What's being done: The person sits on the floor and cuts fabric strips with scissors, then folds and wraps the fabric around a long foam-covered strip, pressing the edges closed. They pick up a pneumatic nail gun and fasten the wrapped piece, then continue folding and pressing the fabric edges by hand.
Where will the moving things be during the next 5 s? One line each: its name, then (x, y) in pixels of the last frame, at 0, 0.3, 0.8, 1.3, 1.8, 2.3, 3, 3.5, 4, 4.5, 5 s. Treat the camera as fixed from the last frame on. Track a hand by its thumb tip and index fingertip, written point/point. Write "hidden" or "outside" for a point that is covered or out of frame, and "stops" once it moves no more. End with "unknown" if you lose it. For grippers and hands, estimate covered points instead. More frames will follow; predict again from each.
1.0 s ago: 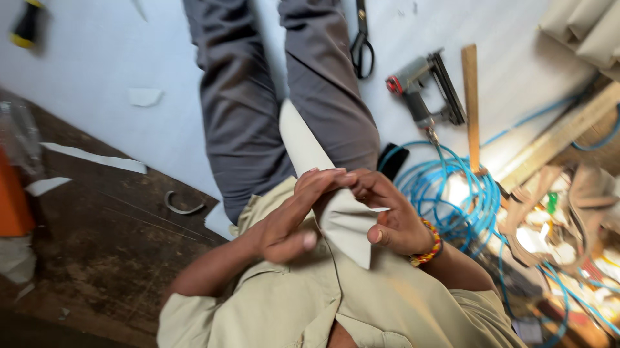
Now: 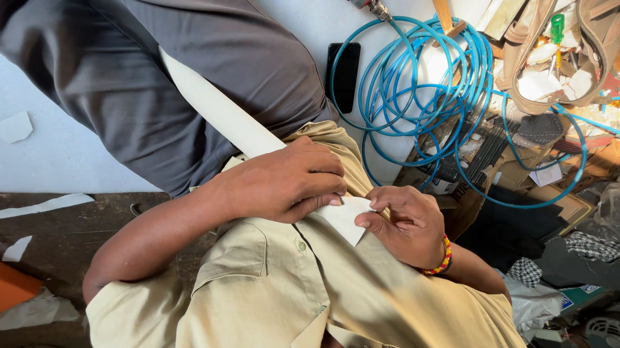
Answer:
long padded strip wrapped in cream fabric: (263, 150) (264, 151) (263, 152) (262, 152) (264, 151) (252, 153) (171, 134) (52, 114) (27, 85) (31, 84) (35, 90)
left hand: (337, 209)/(343, 196) (334, 208)/(342, 195) (336, 217)/(335, 193) (330, 205)/(326, 194) (330, 195)/(324, 184) (310, 190)/(298, 186) (217, 153)/(145, 124) (76, 141)/(24, 109) (52, 133)/(2, 99) (63, 128)/(23, 85) (47, 120)/(12, 73)
right hand: (357, 220)/(373, 202) (338, 221)/(358, 195) (345, 220)/(363, 217) (348, 213)/(361, 208) (338, 184)/(344, 177) (317, 181)/(326, 169) (184, 137)/(199, 128) (79, 150)/(118, 135) (70, 153)/(93, 141) (46, 124)/(68, 112) (71, 119)/(93, 121)

